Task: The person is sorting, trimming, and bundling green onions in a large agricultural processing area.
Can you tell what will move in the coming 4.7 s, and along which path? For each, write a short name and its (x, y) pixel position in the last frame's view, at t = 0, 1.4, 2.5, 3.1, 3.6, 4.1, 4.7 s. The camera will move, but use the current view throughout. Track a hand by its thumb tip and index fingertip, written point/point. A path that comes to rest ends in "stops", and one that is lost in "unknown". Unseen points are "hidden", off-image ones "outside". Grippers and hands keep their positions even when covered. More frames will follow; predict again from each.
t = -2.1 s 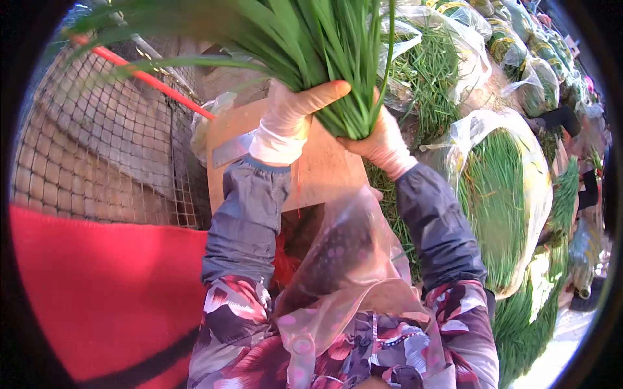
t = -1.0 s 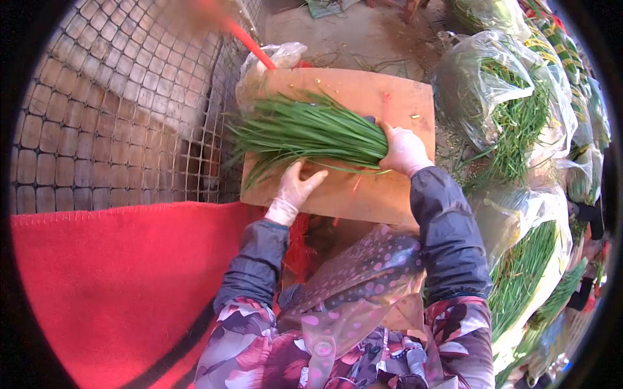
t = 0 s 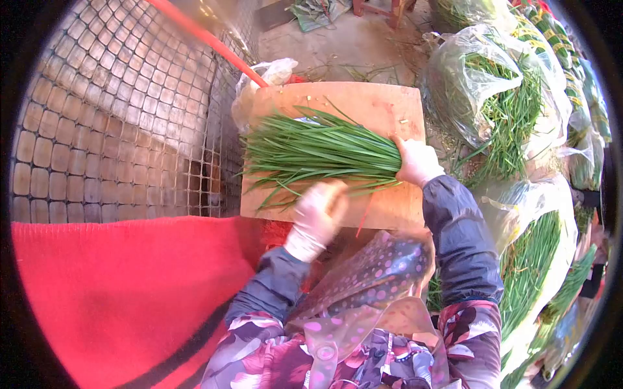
bunch of trimmed green onions: (323, 150) (339, 143) stops
bunch of green onions with withered leaves: hidden (521, 293) (529, 270) (527, 292) (511, 289) (514, 293) (529, 305)
left hand: (343, 196)/(342, 185) (357, 204)/(351, 202) (504, 221)/(508, 210) (550, 278)/(546, 253) (520, 272)/(525, 258) (525, 279)/(529, 269) (535, 311)/(547, 274)
right hand: (402, 166)/(394, 136) (499, 313)/(512, 299) (517, 301)/(546, 290) (511, 315)/(538, 311) (519, 295)/(548, 269) (532, 283)/(523, 260) (518, 314)/(555, 287)

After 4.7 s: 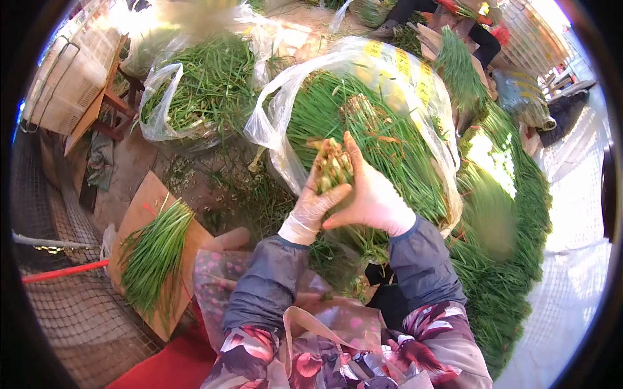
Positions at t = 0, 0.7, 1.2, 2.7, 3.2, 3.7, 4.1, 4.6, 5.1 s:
bunch of green onions with withered leaves: (339, 190) (532, 163) (330, 346) (249, 239) (230, 272) (143, 298) (238, 335) (230, 306) (255, 302)
left hand: (348, 187)/(327, 140) outside/(230, 368) (235, 345)/(348, 291) (280, 262)/(261, 227) (197, 252)/(188, 233) (89, 311)/(74, 272) outside (196, 330)/(181, 266) (213, 292)/(226, 267)

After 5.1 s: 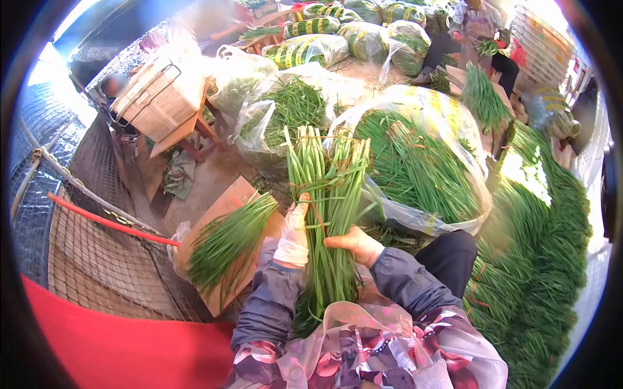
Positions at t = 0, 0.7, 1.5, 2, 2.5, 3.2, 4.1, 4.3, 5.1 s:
bunch of green onions with withered leaves: (328, 219) (324, 195) (292, 257) (289, 258) (293, 263) (290, 257) (300, 284) stops
left hand: (305, 197)/(314, 191) (333, 280)/(328, 259) (271, 313)/(269, 290) (271, 306)/(268, 285) (270, 310)/(266, 288) (268, 302)/(260, 287) (259, 311)/(257, 295) (255, 312)/(256, 294) (251, 312)/(256, 295)
right hand: (329, 237)/(319, 226) (325, 224)/(315, 220) (442, 137)/(435, 135) (311, 251)/(310, 232) (335, 216)/(334, 214) (309, 244)/(310, 243) (327, 244)/(324, 235) (330, 243)/(321, 233) (369, 191)/(366, 188)

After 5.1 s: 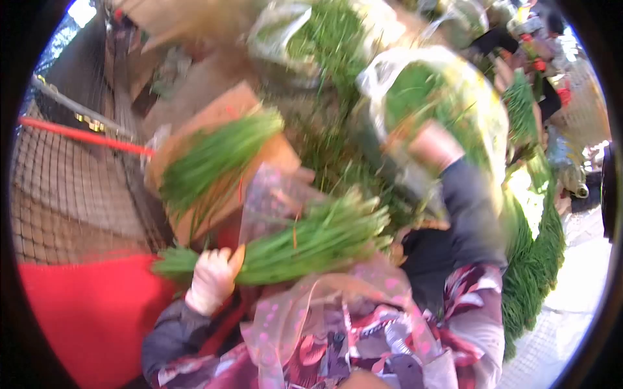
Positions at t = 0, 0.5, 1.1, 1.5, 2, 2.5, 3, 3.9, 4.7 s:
bunch of green onions with withered leaves: (297, 243) (302, 260) (302, 245) (304, 233) (289, 194) (301, 196) (307, 206) stops
left hand: (233, 266)/(241, 246) (236, 256)/(251, 242) (234, 255)/(249, 230) (238, 267)/(237, 238) (263, 269)/(260, 245) (270, 264)/(266, 239) (266, 260)/(259, 237) (268, 259)/(263, 236) (272, 259)/(267, 236)
right hand: (406, 152)/(401, 146) (343, 239)/(332, 221) (361, 184)/(359, 183) (434, 143)/(432, 142) (377, 184)/(379, 172) (346, 155)/(352, 130) (401, 150)/(401, 130) (385, 229)/(372, 226) (374, 203)/(373, 197)

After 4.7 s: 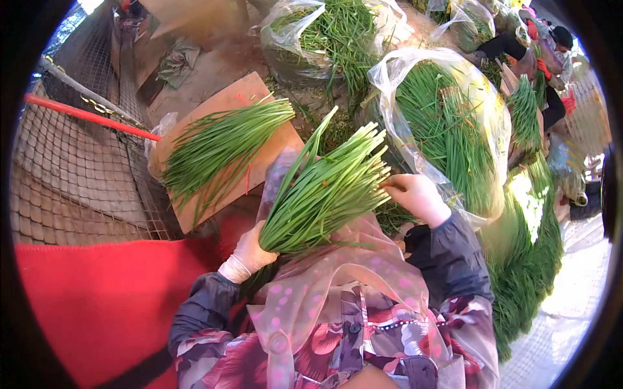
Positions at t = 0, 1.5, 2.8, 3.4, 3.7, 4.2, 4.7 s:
bunch of green onions with withered leaves: (319, 194) (319, 174) (304, 202) (300, 220) (295, 229) (294, 219) (302, 204)
left hand: (280, 245)/(275, 222) (286, 231)/(277, 205) (252, 233)/(250, 205) (229, 236)/(252, 216) (228, 238)/(252, 222) (225, 243)/(234, 215) (260, 264)/(261, 237)
right hand: (384, 192)/(384, 186) (325, 172)/(335, 161) (356, 175)/(364, 163) (402, 172)/(405, 176) (344, 184)/(341, 168) (399, 164)/(398, 154) (411, 156)/(407, 155)

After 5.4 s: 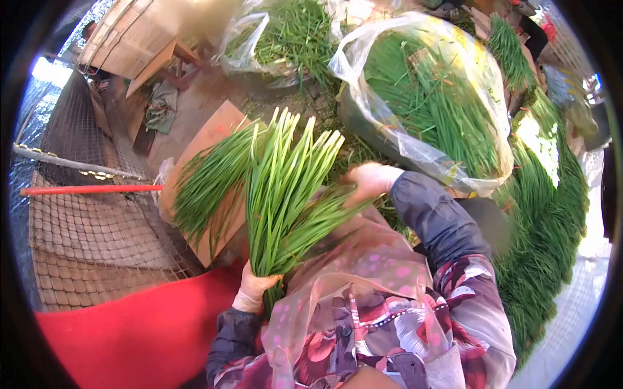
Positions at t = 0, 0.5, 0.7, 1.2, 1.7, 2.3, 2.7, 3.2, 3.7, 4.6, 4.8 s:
bunch of green onions with withered leaves: (290, 202) (299, 203) (306, 202) (303, 177) (304, 185) (291, 181) (277, 186) (280, 192) (309, 183) (346, 151) (366, 152)
left hand: (279, 272)/(275, 250) (273, 273)/(265, 243) (279, 274)/(273, 242) (283, 273)/(286, 248) (285, 274)/(289, 255) (278, 268)/(283, 250) (270, 269)/(276, 251) (266, 267)/(271, 251) (290, 258)/(292, 239) (312, 209)/(318, 189) (317, 204)/(326, 184)
right hand: (348, 202)/(342, 179) (346, 193)/(346, 188) (357, 170)/(359, 166) (372, 159)/(363, 157) (421, 140)/(412, 136) (347, 153)/(356, 133) (321, 174)/(318, 150) (363, 123)/(367, 122) (343, 193)/(342, 192) (377, 116)/(368, 111) (409, 121)/(403, 115)

